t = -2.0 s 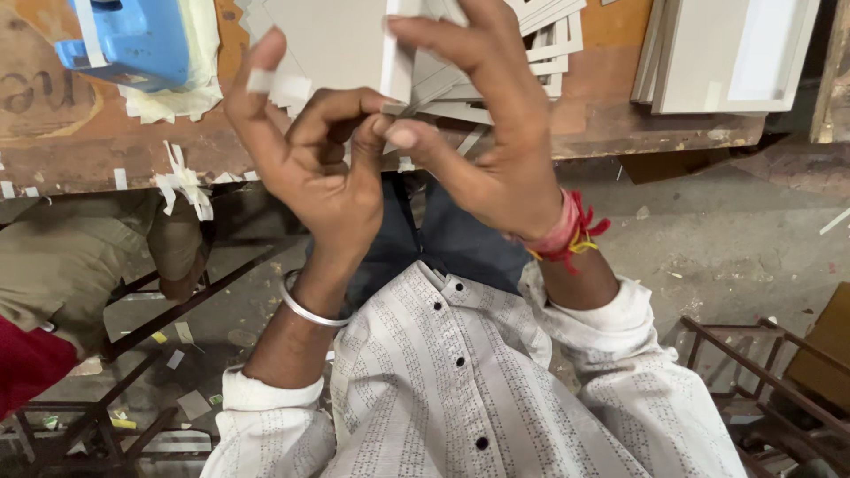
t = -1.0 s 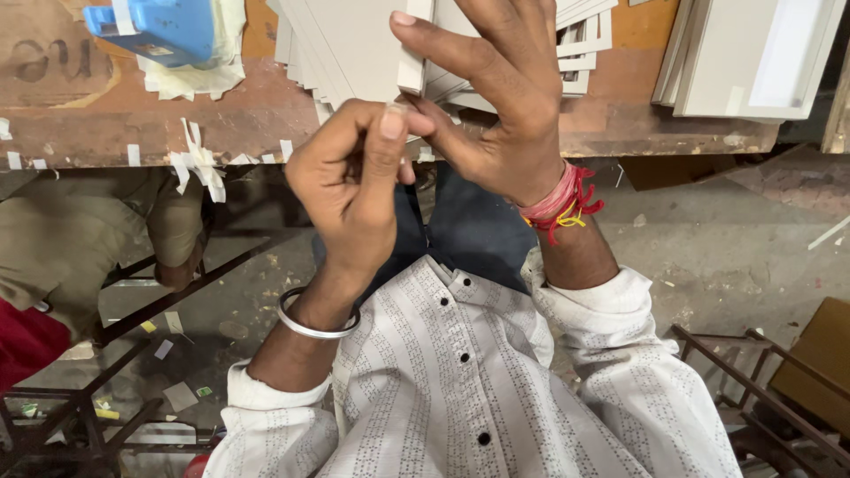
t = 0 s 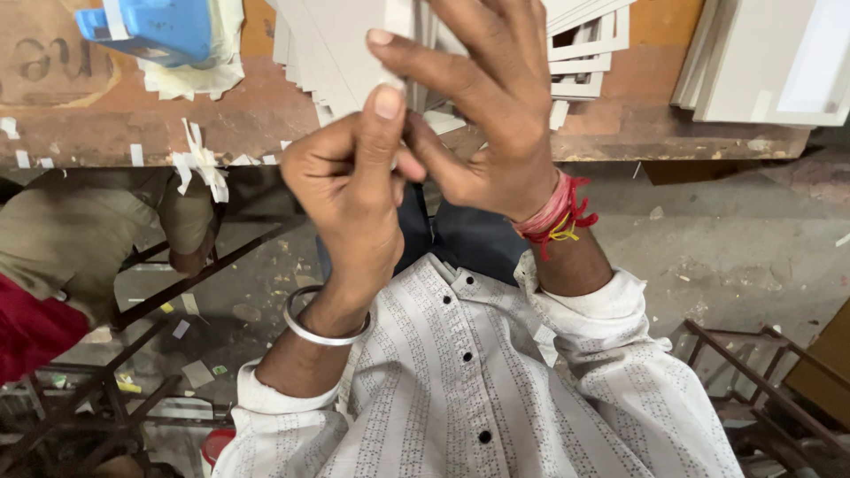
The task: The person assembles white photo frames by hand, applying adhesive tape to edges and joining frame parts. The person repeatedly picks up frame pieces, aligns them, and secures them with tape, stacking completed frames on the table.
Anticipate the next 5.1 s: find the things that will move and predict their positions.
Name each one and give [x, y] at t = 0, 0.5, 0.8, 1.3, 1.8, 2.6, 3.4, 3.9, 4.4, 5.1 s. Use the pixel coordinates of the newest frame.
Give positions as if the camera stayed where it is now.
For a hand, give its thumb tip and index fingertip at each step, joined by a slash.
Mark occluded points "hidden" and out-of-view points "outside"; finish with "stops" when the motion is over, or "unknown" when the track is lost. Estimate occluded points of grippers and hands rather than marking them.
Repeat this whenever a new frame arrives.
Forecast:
white frame backing panel: [398, 29] [400, 32] [423, 30] [483, 60] [456, 59] [438, 71] [447, 47] [441, 55] [429, 62] [431, 70]
left hand: [382, 113]/[411, 165] [376, 116]/[376, 113] [403, 81]/[389, 123] [311, 115]/[335, 135] [411, 141]/[359, 82] [415, 129]/[401, 99] [67, 5]/[102, 42] [29, 27]/outside [103, 68]/outside [382, 132]/[262, 48]
right hand: [406, 116]/[385, 46] [389, 107]/[391, 41] [413, 109]/[408, 39] [461, 137]/[493, 79] [433, 116]/[461, 102] [420, 128]/[451, 102] [404, 129]/[428, 96] [406, 126]/[432, 102] [410, 131]/[425, 109] [413, 128]/[422, 101]

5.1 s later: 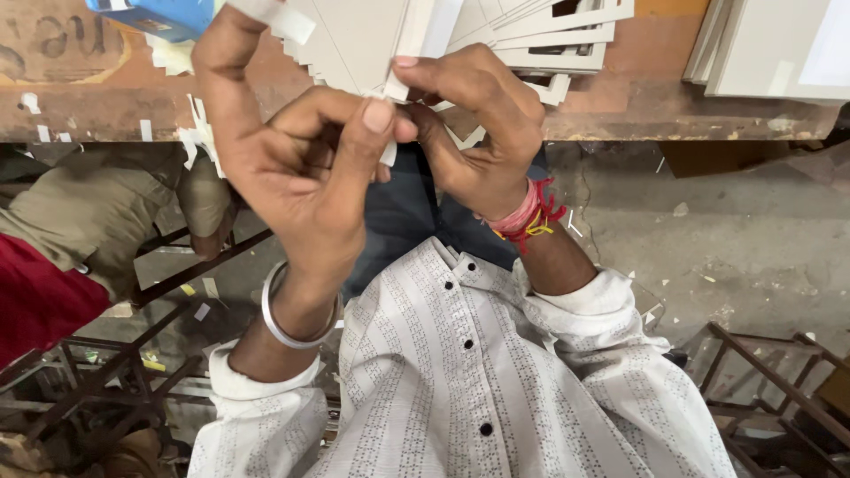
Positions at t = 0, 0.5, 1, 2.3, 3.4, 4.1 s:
white frame backing panel: [425, 33] [431, 29] [430, 36] [414, 49] [424, 77] [398, 72]
white tape strip: [386, 130] [392, 121] [397, 114] [391, 69] hidden hidden
curled white tape strip: [275, 15] [314, 7] [337, 6] hidden hidden [220, 133]
left hand: [372, 98]/[250, 8] [392, 78]/outside [393, 90]/outside [392, 84]/[288, 2] [391, 71]/[346, 14] [367, 106]/[269, 74]
right hand: [409, 99]/[413, 65] [414, 96]/[417, 53] [417, 98]/[434, 67] [438, 101]/[427, 75] [426, 115]/[421, 103] [404, 113]/[407, 99]

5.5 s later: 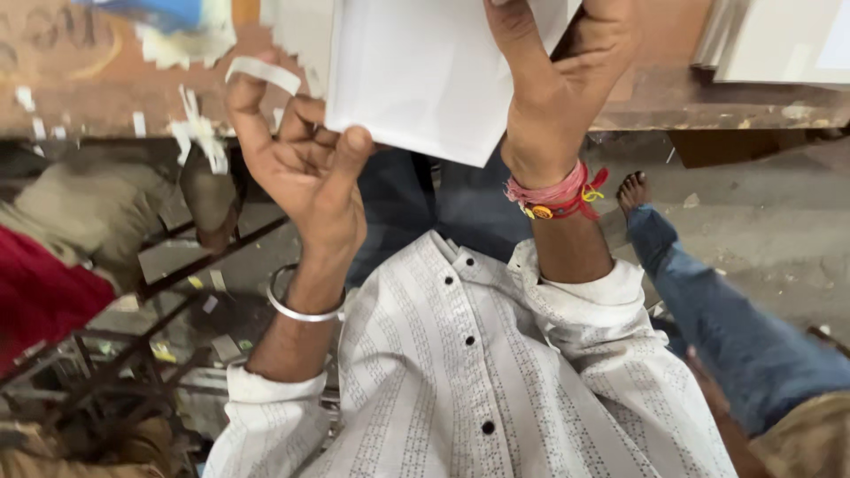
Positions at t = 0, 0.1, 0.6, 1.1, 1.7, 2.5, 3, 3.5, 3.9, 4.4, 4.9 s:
white frame backing panel: [422, 73] [419, 92] [413, 62] [405, 61] [413, 66] [416, 67] [408, 72] [414, 68] [404, 66] [406, 65] [397, 59]
beige frame cover with window: hidden [436, 63] [485, 29] [404, 11] [427, 25] [425, 26] [418, 30] [424, 29] [416, 26] [423, 23] [417, 18]
curled white tape strip: [263, 70] [267, 72] [297, 36] [297, 33] [298, 31] [304, 35] [313, 55] [293, 45] [294, 48] [305, 51] [307, 52]
left hand: [360, 124]/[260, 60] [364, 132]/[271, 68] [378, 82]/[294, 35] [346, 68]/[247, 16] [358, 82]/[284, 27] [354, 73]/[295, 28] [347, 75]/[303, 41] [351, 76]/[286, 36] [346, 81]/[284, 43] [340, 80]/[290, 38] [341, 64]/[288, 29]
right hand: [501, 27]/outside [511, 19]/outside [462, 21]/[487, 0] [389, 119]/[401, 24] [399, 117]/[423, 27] [397, 112]/[406, 19] [396, 115]/[406, 19] [398, 116]/[409, 21] [397, 116]/[410, 22] [398, 109]/[412, 8] [392, 101]/[406, 1]

